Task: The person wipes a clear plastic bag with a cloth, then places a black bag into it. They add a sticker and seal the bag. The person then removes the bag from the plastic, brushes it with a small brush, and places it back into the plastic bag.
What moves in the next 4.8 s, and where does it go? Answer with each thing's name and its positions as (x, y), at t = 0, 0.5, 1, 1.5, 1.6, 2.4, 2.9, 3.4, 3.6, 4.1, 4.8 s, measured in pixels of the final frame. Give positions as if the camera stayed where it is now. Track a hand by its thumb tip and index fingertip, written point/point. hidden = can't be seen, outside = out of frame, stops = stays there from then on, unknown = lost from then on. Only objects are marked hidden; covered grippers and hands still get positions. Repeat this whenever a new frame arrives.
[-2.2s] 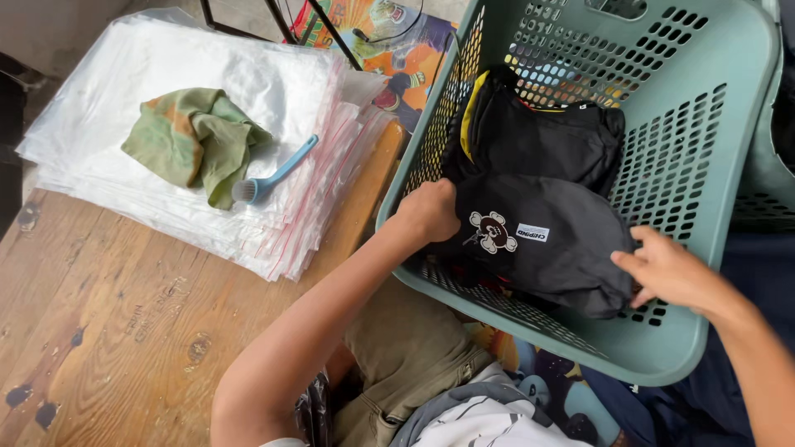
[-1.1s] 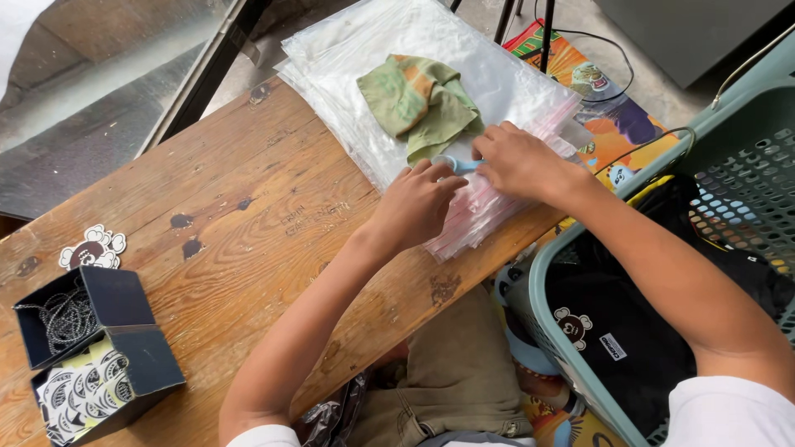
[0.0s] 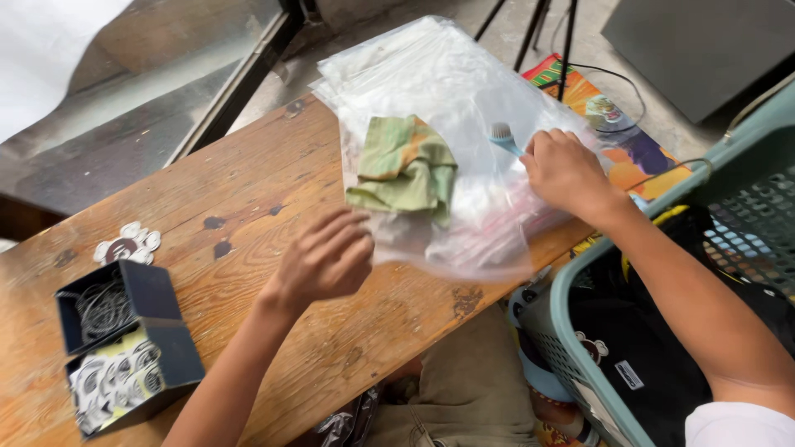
green and orange cloth: (404, 169) (330, 226) (282, 224) (311, 379) (315, 401) (262, 213) (306, 280) (339, 174) (318, 283) (346, 277) (414, 300)
small blue brush: (513, 147) (513, 170) stops
clear plastic zip bag: (435, 199) (322, 260) (293, 266) stops
left hand: (372, 252)/(369, 248) (272, 324)/(272, 321) (243, 291)/(232, 247) (255, 281)/(237, 248) (259, 280)/(239, 246) (312, 358)/(239, 275) (312, 357)/(249, 276) stops
right hand: (524, 159)/(535, 155) (361, 242)/(353, 200) (263, 269)/(244, 234) (305, 400)/(273, 420) (328, 414)/(310, 435) (240, 235)/(210, 219) (278, 306)/(248, 280) (309, 182)/(296, 161) (296, 307)/(266, 287) (330, 294)/(304, 276) (394, 308)/(378, 275)

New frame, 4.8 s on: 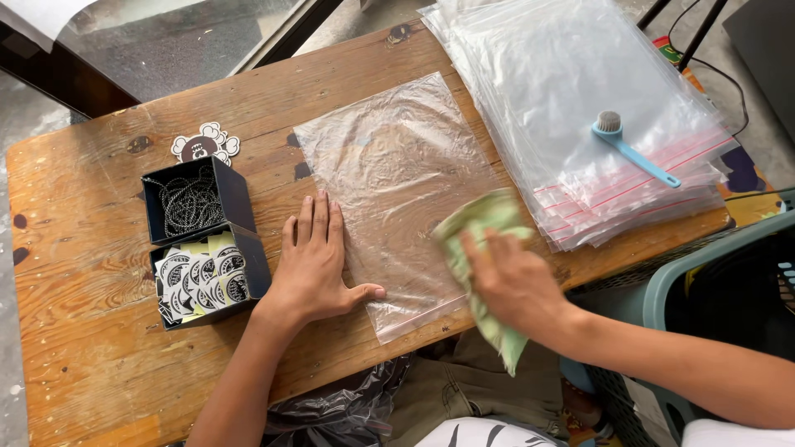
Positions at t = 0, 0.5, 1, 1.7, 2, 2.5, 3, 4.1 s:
green and orange cloth: (489, 267) (408, 255) (394, 274) (330, 149) (430, 122) (506, 151) (555, 98) (506, 152)
clear plastic zip bag: (407, 205) (407, 205) (407, 205) (407, 205) (407, 205) (410, 191) (418, 153) (424, 195)
left hand: (387, 303)/(332, 208) (365, 235)/(338, 207) (390, 311)/(329, 202) (386, 310)/(338, 208) (383, 311)/(341, 209) (382, 257)/(383, 241) (313, 171)/(319, 180) (354, 172)/(327, 161)
right hand: (477, 271)/(467, 235) (392, 273)/(370, 239) (379, 293)/(343, 273) (307, 164)/(298, 138) (427, 121)/(415, 100) (504, 125)/(494, 99) (574, 66)/(558, 44) (507, 124)/(495, 110)

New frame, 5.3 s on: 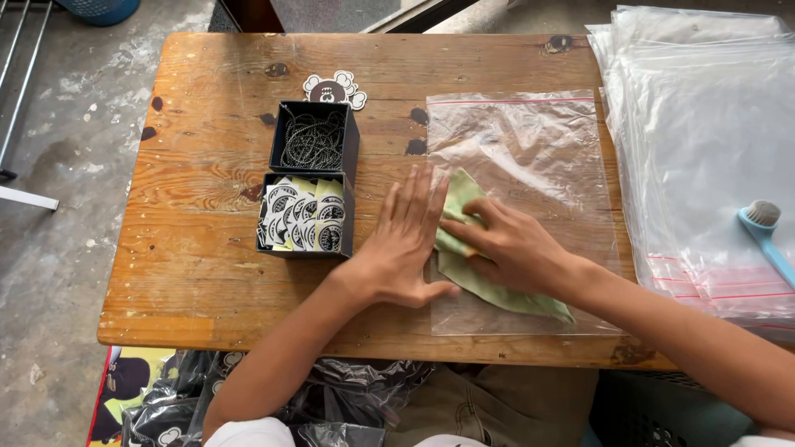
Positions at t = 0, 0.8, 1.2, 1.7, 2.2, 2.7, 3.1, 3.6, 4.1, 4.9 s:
green and orange cloth: (482, 246) (476, 168) (519, 165) (581, 143) (536, 323) (470, 283) (524, 183) (449, 322) (461, 108) (667, 123)
left hand: (465, 293)/(447, 179) (454, 309)/(443, 201) (455, 308)/(443, 201) (457, 302)/(446, 197) (453, 308)/(442, 201) (433, 300)/(442, 199) (447, 229)/(448, 208) (467, 277)/(449, 189) (453, 321)/(442, 204) (454, 287)/(475, 234)
right hand: (472, 259)/(447, 223) (468, 179)/(453, 143) (505, 171)/(506, 138) (575, 136)/(578, 125) (534, 351)/(519, 315) (457, 314)/(442, 278) (513, 197)/(508, 164) (430, 341)/(398, 307) (450, 117)/(445, 91) (711, 78)/(732, 51)

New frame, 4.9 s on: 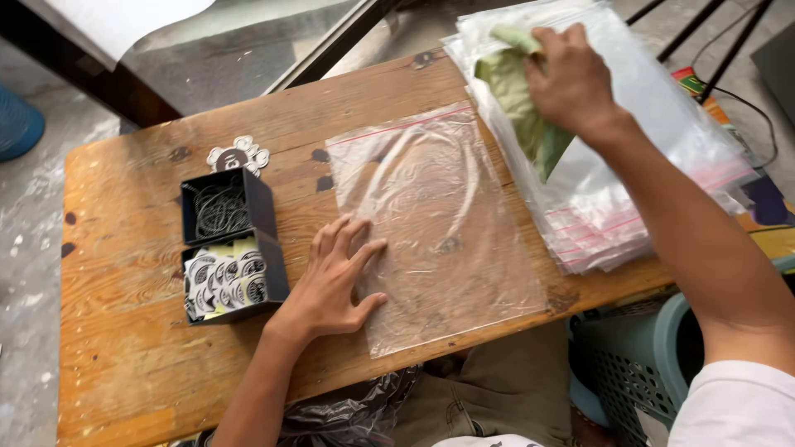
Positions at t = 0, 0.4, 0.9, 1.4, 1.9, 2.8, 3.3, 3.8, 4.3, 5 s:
black fabric bag with skull tag: hidden hidden hidden hidden hidden hidden outside (700, 423) (756, 420) outside
green and orange cloth: (522, 99) (561, 101) stops
clear plastic zip bag: (431, 227) (431, 216) (415, 165) (423, 196) (405, 194) (408, 182) stops
left hand: (385, 298)/(387, 245) (391, 262)/(384, 260) (338, 176)/(343, 183) (434, 304)/(422, 278) (426, 277)/(419, 273) (425, 329)/(399, 286) (715, 385)/(710, 363) (646, 347)/(655, 342) (669, 350)/(640, 336) (683, 278)/(690, 228)
right hand: (525, 59)/(534, 33) (523, 168)/(520, 142) (507, 225)/(497, 230) (483, 213)/(490, 174) (457, 285)/(453, 257) (544, 246)/(532, 209) outside (709, 427)/(730, 426) (787, 433)/(770, 419) outside

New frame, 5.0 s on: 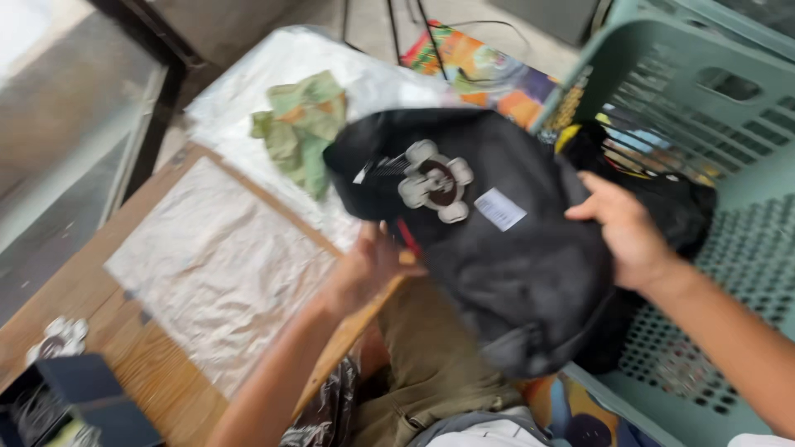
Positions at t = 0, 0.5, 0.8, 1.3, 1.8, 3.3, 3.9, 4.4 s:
black fabric bag with skull tag: (484, 230) (253, 308) (189, 339) (193, 342) (316, 305) (322, 350) (284, 316) (249, 329)
clear plastic zip bag: (217, 267) (217, 267) (217, 267) (217, 267) (213, 264) (210, 269) (187, 283) (169, 270)
left hand: (366, 251)/(392, 193) (223, 295)/(217, 286) (201, 306)/(205, 305) (216, 340)/(225, 313) (264, 338)/(257, 337) (228, 311)/(234, 315) (230, 302)/(231, 300) (214, 313)/(213, 315)
right hand: (569, 215)/(552, 184) (317, 259)/(307, 234) (241, 323)/(241, 298) (271, 318)/(251, 294) (359, 268)/(357, 247) (377, 326)/(338, 312) (300, 307)/(287, 280) (268, 274)/(275, 260)

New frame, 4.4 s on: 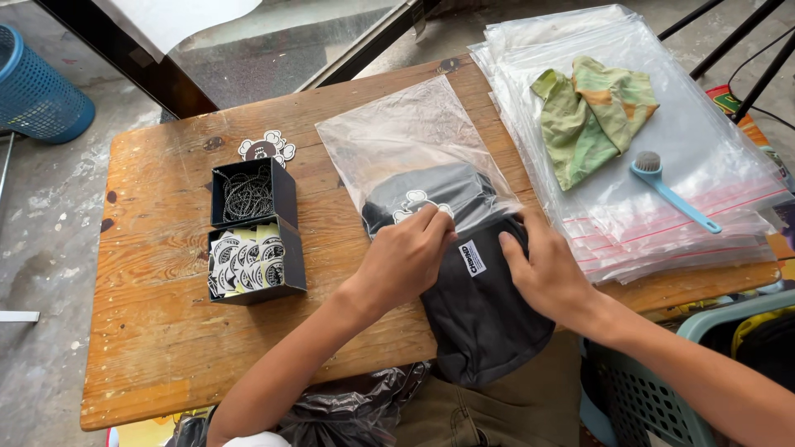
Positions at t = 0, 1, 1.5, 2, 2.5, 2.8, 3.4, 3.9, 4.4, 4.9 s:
black fabric bag with skull tag: (462, 267) (449, 247) (447, 247) (439, 226) (433, 182) (430, 166) (428, 183) stops
clear plastic zip bag: (416, 164) (422, 171) (423, 172) (424, 171) (427, 167) (428, 168) (428, 191) stops
left hand: (448, 233)/(443, 233) (418, 277)/(412, 265) (428, 311)/(410, 267) (414, 348)/(408, 259) (419, 287)/(396, 256) (399, 263)/(396, 252) (331, 301)/(323, 291) (270, 295)/(171, 264) (273, 294)/(183, 259) (272, 294)/(191, 254)
right hand: (506, 231)/(511, 221) (507, 238)/(516, 222) (519, 342)/(491, 237) (497, 317)/(496, 225) (505, 247)/(493, 234) (521, 234)/(505, 235) (457, 256)/(455, 238) (243, 262)/(228, 247) (244, 261)/(244, 249) (236, 260)/(239, 253)

